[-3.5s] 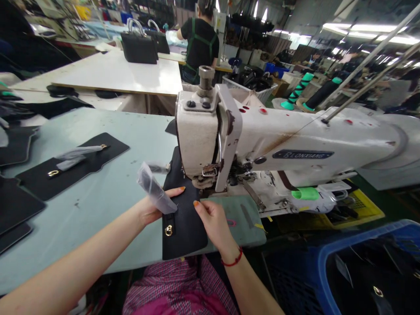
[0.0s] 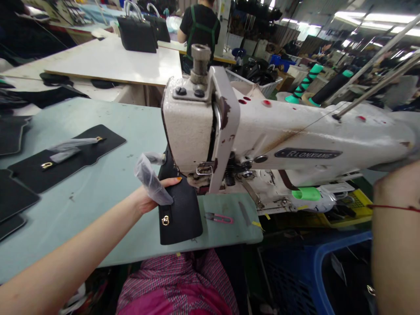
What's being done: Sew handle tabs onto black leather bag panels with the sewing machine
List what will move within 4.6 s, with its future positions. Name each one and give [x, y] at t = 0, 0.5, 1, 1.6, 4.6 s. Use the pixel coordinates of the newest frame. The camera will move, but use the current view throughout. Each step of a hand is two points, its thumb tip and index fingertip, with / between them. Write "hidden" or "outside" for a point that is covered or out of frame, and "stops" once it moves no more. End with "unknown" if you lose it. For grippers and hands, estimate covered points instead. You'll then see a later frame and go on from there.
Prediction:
black leather bag panel with wrapped handle: [178, 191] [186, 201] [186, 203] [185, 199] [175, 193]
left hand: [182, 180]/[187, 178] [187, 197]/[188, 191] [192, 199]/[189, 189] unknown

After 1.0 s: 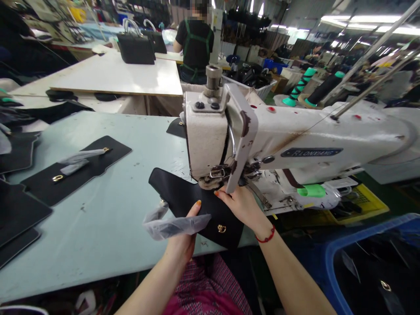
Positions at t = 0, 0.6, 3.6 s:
black leather bag panel with wrapped handle: [196, 207] [195, 203] [185, 197]
right hand: [218, 191]/[218, 199] [218, 190]/[219, 197] [207, 216]/[200, 229]

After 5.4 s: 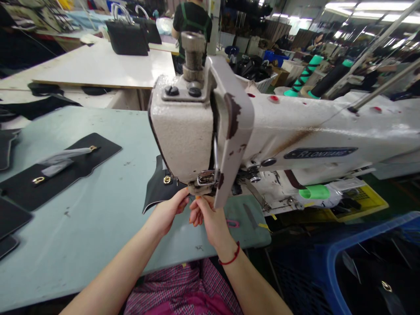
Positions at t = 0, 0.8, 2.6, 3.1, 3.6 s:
black leather bag panel with wrapped handle: [163, 182] [159, 186] hidden hidden [166, 200]
right hand: [197, 196]/[192, 209] [196, 214]/[190, 229] unknown

